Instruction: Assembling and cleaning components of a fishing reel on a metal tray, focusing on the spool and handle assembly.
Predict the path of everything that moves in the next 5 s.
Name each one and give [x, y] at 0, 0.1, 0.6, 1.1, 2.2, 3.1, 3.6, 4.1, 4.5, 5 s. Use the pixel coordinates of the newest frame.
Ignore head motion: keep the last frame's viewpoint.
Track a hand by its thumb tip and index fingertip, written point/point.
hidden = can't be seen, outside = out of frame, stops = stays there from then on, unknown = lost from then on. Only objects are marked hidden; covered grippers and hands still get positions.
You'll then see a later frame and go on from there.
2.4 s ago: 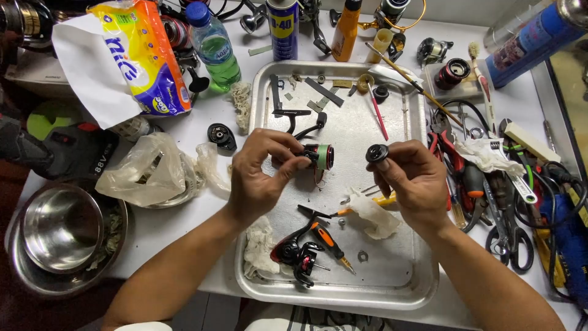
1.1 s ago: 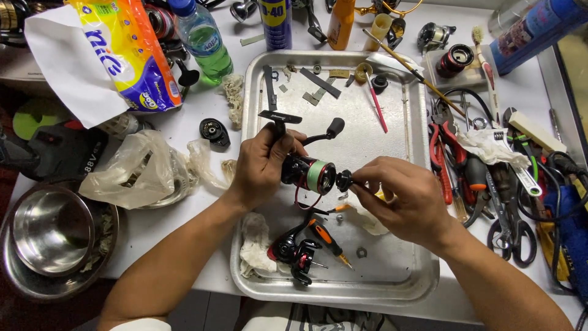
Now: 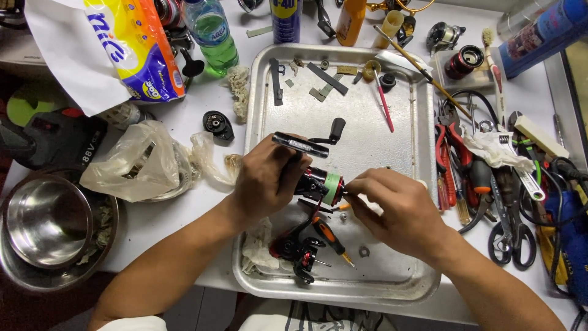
left hand: [305, 163]/[297, 170] [304, 157]/[297, 165] [307, 170]/[295, 175] [303, 157]/[294, 166] [305, 170]/[295, 176] [298, 151]/[300, 164] [304, 160]/[297, 170] [306, 172]/[294, 176] [297, 157]/[295, 165] [298, 153]/[301, 165]
right hand: [352, 193]/[348, 193] [352, 191]/[346, 195] [346, 197]/[343, 198] [349, 195]/[343, 195] [349, 201]/[343, 200] [352, 189]/[339, 190] [353, 192]/[344, 192] [346, 197]/[341, 202] [346, 194]/[350, 177] [349, 194]/[345, 193]

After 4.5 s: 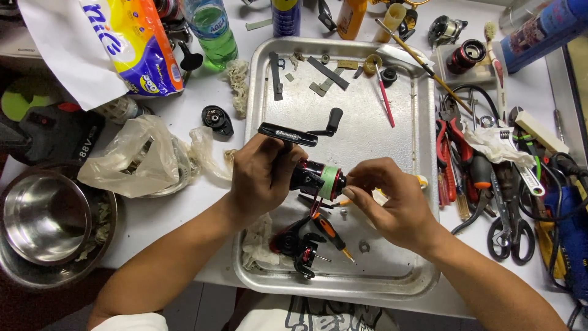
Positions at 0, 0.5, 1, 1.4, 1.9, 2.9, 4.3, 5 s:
black spinning reel with green line: [306, 177] [307, 178] [306, 175] [301, 170] [307, 181] [311, 184] [275, 136] [293, 145]
small black drag knob: [343, 183] [343, 186] [347, 184] [361, 180] [343, 190] [340, 195] [476, 102] [371, 136]
left hand: [298, 153]/[296, 162] [299, 149]/[302, 162] [299, 144]/[300, 158] [292, 128]/[299, 149] [304, 149]/[304, 161] [309, 150]/[307, 165] [256, 105]/[278, 114] [274, 108]/[280, 132]
right hand: [347, 191]/[352, 174] [351, 191]/[346, 190] [357, 185]/[349, 184] [365, 180]/[355, 180] [356, 187]/[349, 190] [347, 202]/[345, 201] [481, 113]/[478, 108] [379, 135]/[382, 142]

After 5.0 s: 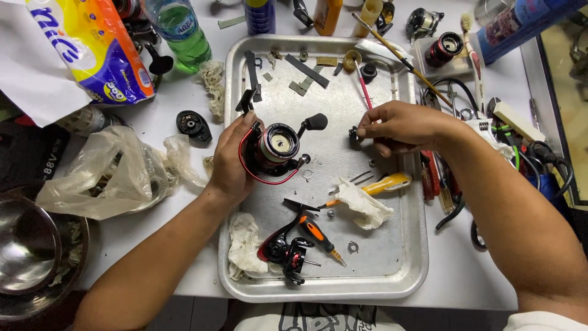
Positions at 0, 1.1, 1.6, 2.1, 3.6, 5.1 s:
black spinning reel with green line: [275, 150] [292, 147] [293, 144] [293, 139] [286, 141] [286, 141]
round black drag knob with silver rim: [368, 72] [368, 72] [373, 74] [362, 160] [323, 195] [316, 183]
crumpled white tissue: [364, 204] [364, 204] [364, 204] [364, 204] [383, 172] [344, 182]
left hand: [252, 113]/[260, 137] [287, 137]/[281, 132] [288, 138]/[287, 135] [275, 142]/[263, 122] [309, 193]/[327, 175] [311, 176]/[313, 166]
right hand: [362, 133]/[366, 141] [376, 85]/[389, 64] [369, 86]/[383, 63] [357, 173]/[358, 142] [390, 189]/[392, 176] [341, 182]/[349, 187]

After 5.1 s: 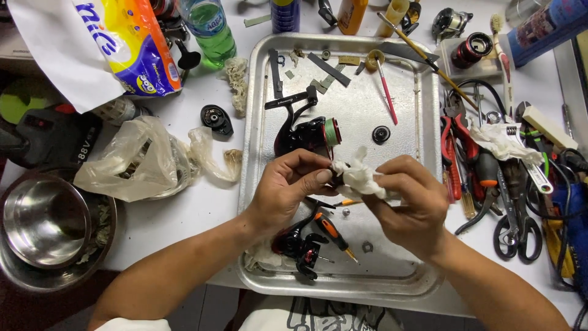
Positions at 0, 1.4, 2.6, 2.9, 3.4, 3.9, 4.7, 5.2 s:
round black drag knob with silver rim: [334, 176] [338, 181] [342, 207] [339, 179] [333, 173] [338, 179] [339, 177] [330, 168]
crumpled white tissue: [362, 178] [363, 180] [363, 200] [381, 181] [351, 194] [349, 207] [356, 212] [388, 235]
left hand: [329, 172]/[331, 162] [337, 186]/[337, 167] [339, 208]/[339, 162] [335, 188]/[339, 164] [330, 183]/[325, 162] [333, 188]/[327, 152] [337, 188]/[328, 171] [322, 173]/[328, 160]
right hand: [359, 179]/[367, 184] [371, 175]/[360, 167] [368, 203]/[365, 190] [381, 173]/[375, 153] [346, 191]/[350, 186] [343, 197]/[343, 185] [348, 194]/[355, 192] [381, 230]/[385, 194]

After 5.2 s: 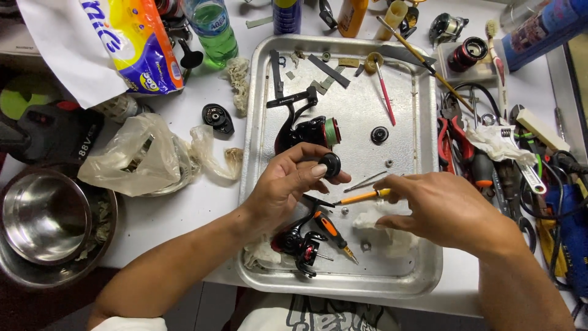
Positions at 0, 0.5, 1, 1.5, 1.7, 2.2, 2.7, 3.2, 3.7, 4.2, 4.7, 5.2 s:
round black drag knob with silver rim: [330, 165] [339, 174] [331, 170] [324, 161] [322, 158] [341, 129] [336, 131] [342, 149] [337, 150] [342, 158] [338, 154] [343, 163]
small pink-handled brush: [386, 97] [386, 97] [385, 93] [392, 61] [404, 68] [399, 27] [388, 29] [445, 148] [422, 162] [422, 165] [421, 166] [412, 162]
left hand: [322, 170]/[328, 158] [330, 179]/[339, 164] [332, 183]/[333, 159] [323, 171]/[326, 153] [323, 167]/[324, 147] [342, 138]/[339, 117] [335, 136]/[333, 118] [337, 157]/[333, 140] [335, 158]/[329, 140] [339, 165]/[337, 150] [335, 159]/[333, 144] [342, 169]/[345, 153]
right hand: [379, 228]/[383, 193] [353, 201]/[359, 166] [392, 103]/[401, 94] [390, 83]/[390, 73] [419, 58]/[401, 48] [389, 37]/[384, 31] [382, 45]/[380, 43] [422, 154]/[415, 143] [390, 161]/[383, 154] [393, 164]/[387, 156] [394, 166]/[391, 159] [383, 161]/[378, 153]

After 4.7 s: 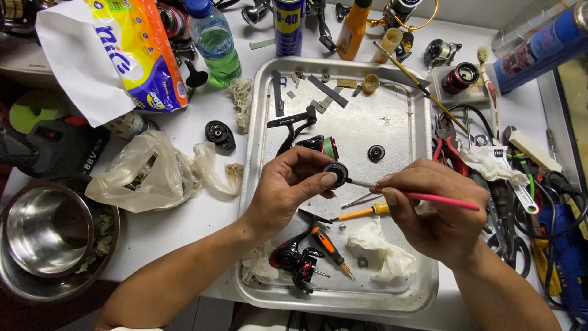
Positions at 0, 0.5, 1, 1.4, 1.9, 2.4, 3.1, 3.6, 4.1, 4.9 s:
round black drag knob with silver rim: [335, 175] [340, 184] [336, 178] [336, 180] [337, 179] [338, 182] stops
small pink-handled brush: [412, 194] [403, 189] [418, 183] [408, 185] [412, 185] [400, 191] [414, 182] [400, 184] [395, 199] [404, 190]
left hand: [332, 180]/[330, 164] [338, 190]/[342, 173] [332, 184]/[327, 170] [333, 186]/[334, 169] [334, 186]/[334, 169] [336, 189]/[339, 170] [333, 191]/[328, 161] [335, 193]/[326, 158] [330, 184]/[319, 153] [330, 184]/[321, 153]
right hand: [387, 191]/[385, 183] [377, 185]/[373, 177] [397, 182]/[390, 175] [386, 183]/[376, 179] [391, 183]/[382, 174] [380, 189]/[372, 182] [392, 180]/[386, 177] [379, 185]/[373, 183] [373, 199]/[365, 194] [383, 190]/[376, 187]

